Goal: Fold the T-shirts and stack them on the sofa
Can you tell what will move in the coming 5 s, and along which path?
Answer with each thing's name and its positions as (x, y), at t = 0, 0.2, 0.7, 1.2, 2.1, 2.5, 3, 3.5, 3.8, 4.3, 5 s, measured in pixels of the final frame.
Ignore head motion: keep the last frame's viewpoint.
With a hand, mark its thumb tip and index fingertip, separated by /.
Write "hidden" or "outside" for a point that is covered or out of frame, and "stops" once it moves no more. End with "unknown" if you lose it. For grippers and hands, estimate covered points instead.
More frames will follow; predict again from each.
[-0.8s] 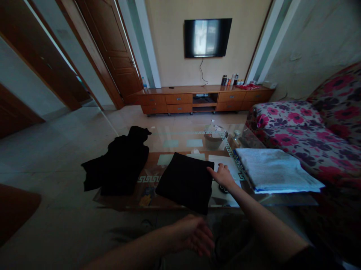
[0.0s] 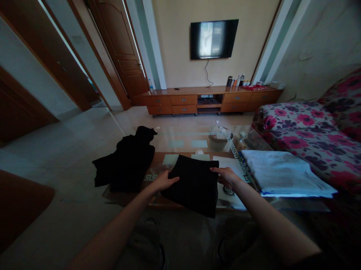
plain black T-shirt: (193, 184) (194, 188) (206, 167) (213, 179) (201, 182) (202, 167) (205, 182) stops
left hand: (180, 178)/(176, 176) (183, 179)/(182, 181) (186, 179)/(185, 167) (187, 174)/(189, 166) (179, 159)/(180, 158) (177, 182)/(180, 184) (194, 176)/(195, 174) (197, 175)/(193, 161) (198, 184)/(198, 169) (200, 189)/(201, 174) (215, 267)/(211, 261)
right hand: (211, 169)/(213, 169) (209, 172)/(209, 172) (225, 161)/(224, 156) (234, 160)/(231, 156) (220, 163)/(219, 161) (227, 188)/(218, 179) (210, 167)/(209, 164) (206, 173)/(209, 162) (208, 181)/(213, 168) (218, 174)/(226, 168) (218, 174)/(220, 180)

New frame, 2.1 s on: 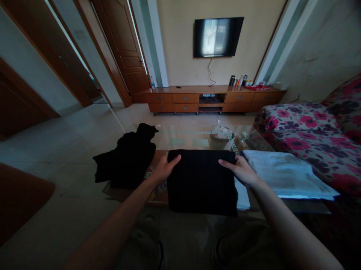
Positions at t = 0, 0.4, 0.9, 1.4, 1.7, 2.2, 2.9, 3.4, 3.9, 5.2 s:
plain black T-shirt: (202, 181) (204, 166) (205, 180) (203, 180) (203, 180) (206, 181) (203, 182) (210, 181) (239, 156) hidden
left hand: (181, 157)/(182, 156) (178, 180)/(180, 182) (195, 174)/(196, 172) (198, 173)/(194, 159) (198, 182)/(199, 168) (200, 187)/(201, 173) (214, 265)/(211, 259) (196, 262)/(195, 257) (195, 261)/(194, 252) (194, 257)/(195, 245)
right hand: (222, 162)/(221, 160) (227, 188)/(219, 178) (211, 166)/(211, 163) (207, 171)/(210, 161) (209, 180)/(214, 167) (219, 173)/(227, 167) (219, 173)/(221, 179) (224, 168)/(228, 170) (241, 132)/(251, 131) unknown

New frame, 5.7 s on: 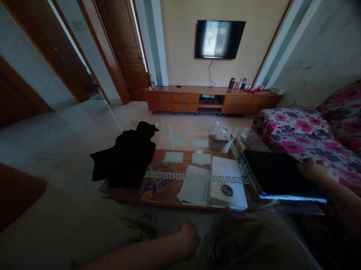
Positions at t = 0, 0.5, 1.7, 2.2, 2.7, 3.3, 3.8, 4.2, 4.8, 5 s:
black T-shirt with white trim: (115, 158) (115, 158) (200, 166) (205, 178) (207, 177) (197, 179) (196, 181) (197, 186) (195, 177) (194, 180)
left hand: (194, 256)/(195, 245) (202, 191)/(206, 189) (210, 200)/(217, 195) (193, 188)/(194, 164) (188, 165)/(188, 166) (189, 172)/(187, 165) (190, 187)/(199, 173) (186, 168)/(191, 170) (192, 190)/(197, 177) (186, 174)/(184, 162)

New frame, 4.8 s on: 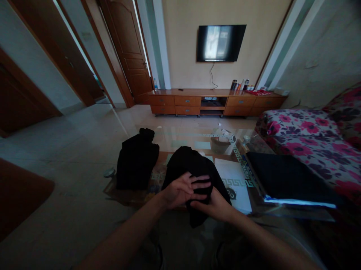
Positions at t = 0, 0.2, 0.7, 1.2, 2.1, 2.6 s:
black T-shirt with white trim: (196, 179) (195, 182) (196, 184) (195, 187) (196, 176) (193, 179)
left hand: (192, 192)/(197, 178) (186, 175)/(185, 164) (174, 165)/(178, 162) (171, 160)/(173, 161) (166, 178)/(169, 177) (156, 185)/(161, 182)
right hand: (195, 203)/(194, 181) (203, 192)/(200, 191) (209, 207)/(202, 185) (202, 231)/(199, 218) (218, 199)/(214, 189) (237, 182)/(234, 180)

